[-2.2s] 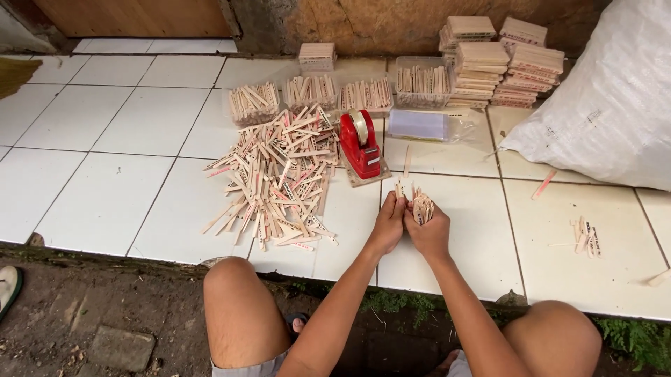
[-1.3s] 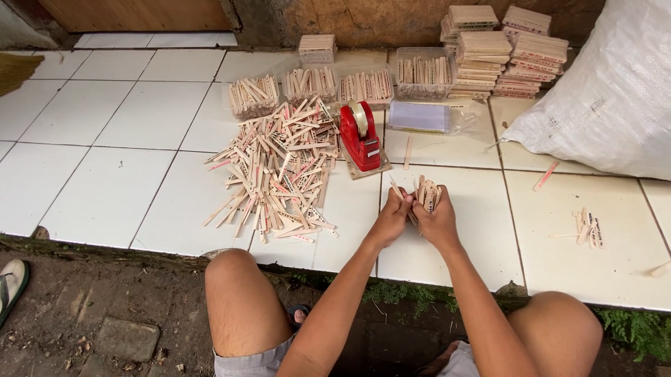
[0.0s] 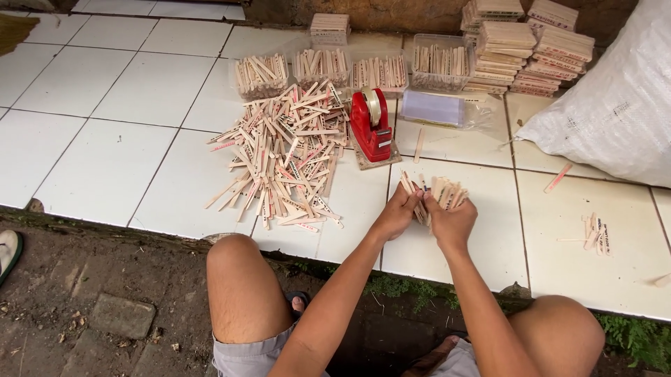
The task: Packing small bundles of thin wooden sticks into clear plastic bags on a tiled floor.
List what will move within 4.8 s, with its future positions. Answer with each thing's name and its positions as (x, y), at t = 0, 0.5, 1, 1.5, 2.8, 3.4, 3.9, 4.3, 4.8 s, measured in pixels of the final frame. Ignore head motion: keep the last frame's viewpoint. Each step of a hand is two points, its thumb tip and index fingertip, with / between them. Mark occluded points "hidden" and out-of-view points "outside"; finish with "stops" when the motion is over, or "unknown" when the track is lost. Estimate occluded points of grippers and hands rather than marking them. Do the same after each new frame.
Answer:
bunch of printed wooden sticks: (448, 195) (440, 197) (444, 197) (443, 191) (437, 198) (431, 205) (460, 195) (432, 194) (439, 196)
right hand: (428, 199)/(439, 194) (421, 201)/(428, 198) (427, 195)/(432, 195) (430, 196)/(443, 189) (420, 199)/(422, 198) (416, 200)/(420, 207) (443, 191)/(455, 189) (423, 198)/(431, 194) (427, 197)/(433, 195)

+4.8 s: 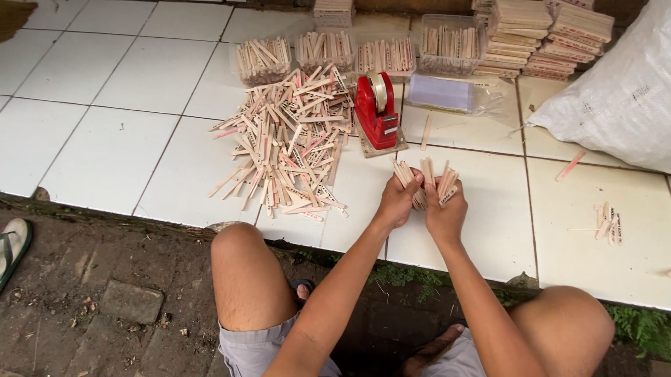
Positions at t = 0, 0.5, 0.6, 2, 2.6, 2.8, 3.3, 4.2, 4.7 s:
bunch of printed wooden sticks: (442, 183) (446, 181) (446, 181) (453, 182) (450, 181) (448, 181) (439, 185) (453, 167) (441, 177)
right hand: (429, 184)/(436, 182) (426, 183)/(438, 183) (426, 183)/(439, 181) (435, 183)/(437, 181) (438, 181)/(439, 179) (438, 179)/(440, 180) (423, 179)/(425, 191) (450, 175)/(457, 171) (427, 183)/(435, 180)

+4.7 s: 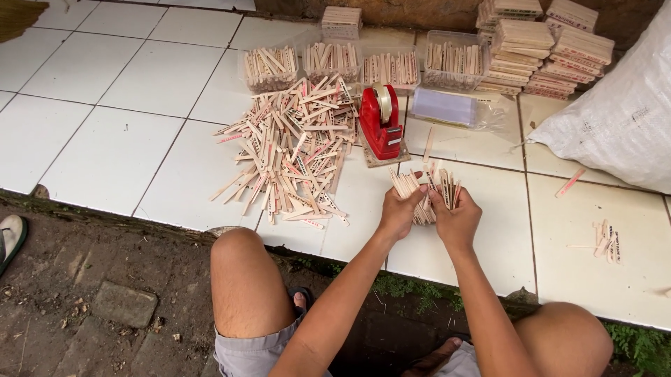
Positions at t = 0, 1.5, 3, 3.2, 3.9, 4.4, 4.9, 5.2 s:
bundle of plain wooden sticks: (414, 196) (413, 196) (418, 200) (412, 196) (386, 195) (387, 201) (428, 199) (434, 204)
bunch of printed wooden sticks: (446, 188) (440, 202) hidden (472, 203) stops
left hand: (429, 187)/(424, 176) (429, 191)/(426, 178) (433, 195)/(435, 192) (414, 183)/(414, 180) (384, 179)/(382, 174) (384, 183)/(383, 180) (437, 189)/(443, 188) (426, 199)/(432, 179)
right hand: (432, 194)/(439, 191) (431, 201)/(429, 202) (436, 170)/(441, 164) (422, 228)/(429, 203) (439, 238)/(442, 234) (424, 265)/(416, 242) (428, 218)/(430, 209) (429, 222)/(431, 220)

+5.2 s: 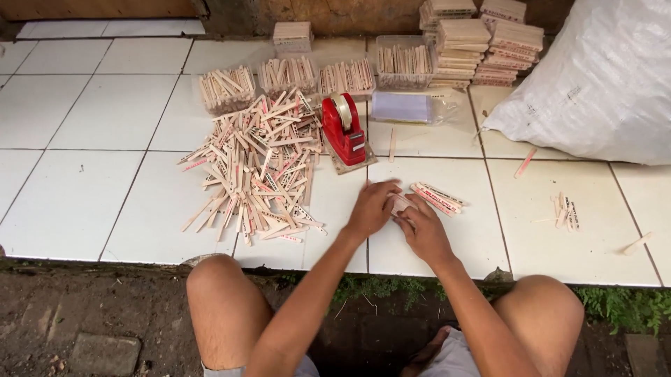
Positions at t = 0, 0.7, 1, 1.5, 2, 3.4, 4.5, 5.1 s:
bundle of plain wooden sticks: (402, 204) (396, 213) (399, 208) (400, 206) (411, 217) (396, 207) (393, 212) (395, 214)
small clear plastic bag: hidden hidden hidden hidden (453, 115) (398, 139) (346, 202) (346, 215)
left hand: (393, 201)/(396, 180) (391, 221)/(403, 205) (404, 185)/(406, 179) (394, 115)/(396, 116) (465, 137)/(461, 138) (402, 145)/(405, 138) (351, 205)/(349, 192) (360, 225)/(358, 197)
right hand: (399, 222)/(401, 221) (400, 228)/(403, 221) (397, 223)/(404, 215) (399, 222)/(407, 212) (399, 222)/(405, 195) (393, 221)/(402, 214) (389, 224)/(398, 222) (390, 224)/(397, 220)

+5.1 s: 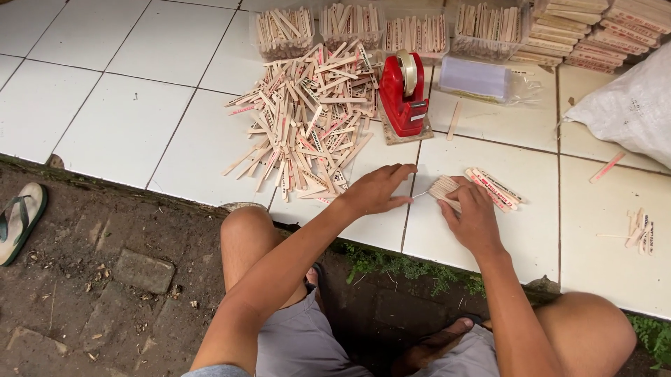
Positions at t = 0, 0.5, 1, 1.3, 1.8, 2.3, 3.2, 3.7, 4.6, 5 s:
bundle of plain wooden sticks: (449, 193) (445, 195) (452, 206) (449, 209) (444, 205) (442, 203) (453, 198) (442, 202) (429, 194) (428, 198)
small clear plastic bag: (396, 185) (388, 180) (394, 175) (394, 177) (391, 176) (389, 173) (392, 174) (390, 176) stops
left hand: (410, 199)/(413, 169) (410, 185)/(410, 183) (411, 191)/(403, 192) (409, 196)/(404, 196) (409, 194)/(406, 198) (408, 194)/(406, 196) (407, 187)/(411, 189) (410, 193)/(408, 194) (422, 213)/(421, 170) (414, 205)/(424, 181)
right hand: (441, 202)/(451, 199) (439, 205)/(450, 198) (444, 215)/(462, 207) (445, 219)/(462, 211) (440, 215)/(455, 205) (442, 209)/(455, 200) (459, 201)/(473, 195) (446, 204)/(459, 196) (428, 209)/(438, 194) (414, 210)/(430, 191)

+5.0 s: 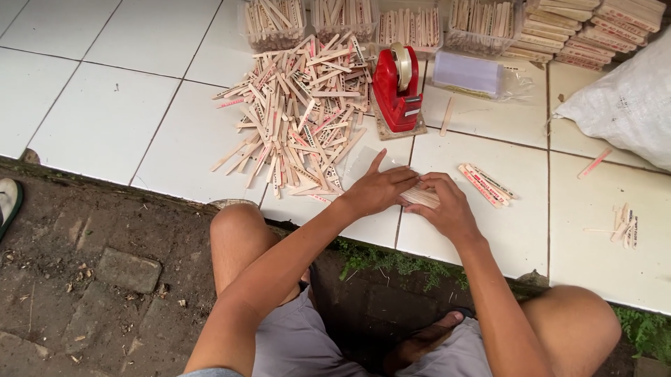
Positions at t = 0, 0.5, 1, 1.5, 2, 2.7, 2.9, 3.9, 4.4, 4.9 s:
bundle of plain wooden sticks: (420, 196) (421, 195) (425, 196) (421, 189) (431, 188) (417, 184) (409, 184) (403, 175) (393, 178) (389, 174)
left hand: (407, 203)/(417, 179) (409, 216)/(418, 175) (399, 196)/(414, 179) (406, 207)/(406, 164) (410, 205)/(422, 169) (401, 193)/(406, 164) (403, 197)/(410, 165) (399, 185)/(405, 161) (402, 190)/(403, 155) (396, 189)/(387, 154)
right hand: (407, 208)/(423, 188) (407, 209)/(423, 195) (431, 218)/(427, 200) (432, 207)/(444, 194) (441, 206)/(458, 188) (426, 204)/(440, 187) (412, 201)/(421, 180) (411, 189)/(422, 169) (433, 165)/(436, 160) (423, 171)/(431, 154)

